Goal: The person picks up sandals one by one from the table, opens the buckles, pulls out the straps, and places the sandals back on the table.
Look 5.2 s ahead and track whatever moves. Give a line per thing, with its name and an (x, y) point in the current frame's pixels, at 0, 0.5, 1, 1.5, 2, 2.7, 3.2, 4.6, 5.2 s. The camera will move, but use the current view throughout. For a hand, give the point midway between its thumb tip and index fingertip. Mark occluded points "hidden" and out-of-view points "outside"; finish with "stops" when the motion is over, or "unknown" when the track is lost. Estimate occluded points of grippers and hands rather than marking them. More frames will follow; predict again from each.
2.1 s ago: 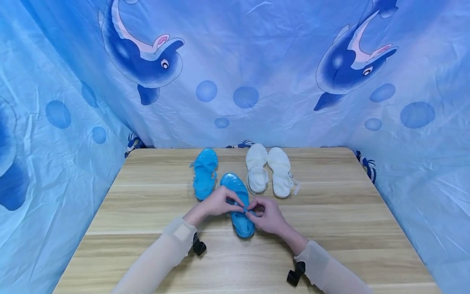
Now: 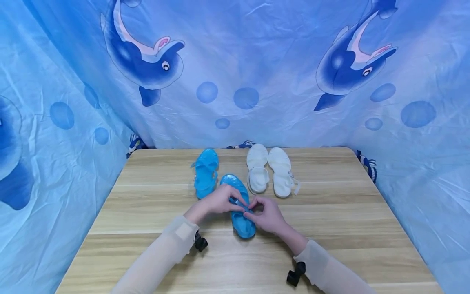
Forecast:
left hand: (242, 210) (241, 208) (243, 200) (264, 199) (246, 201) (237, 216) (237, 215) (238, 210) (239, 207)
right hand: (242, 213) (244, 213) (247, 211) (279, 198) (267, 202) (236, 212) (240, 211) stops

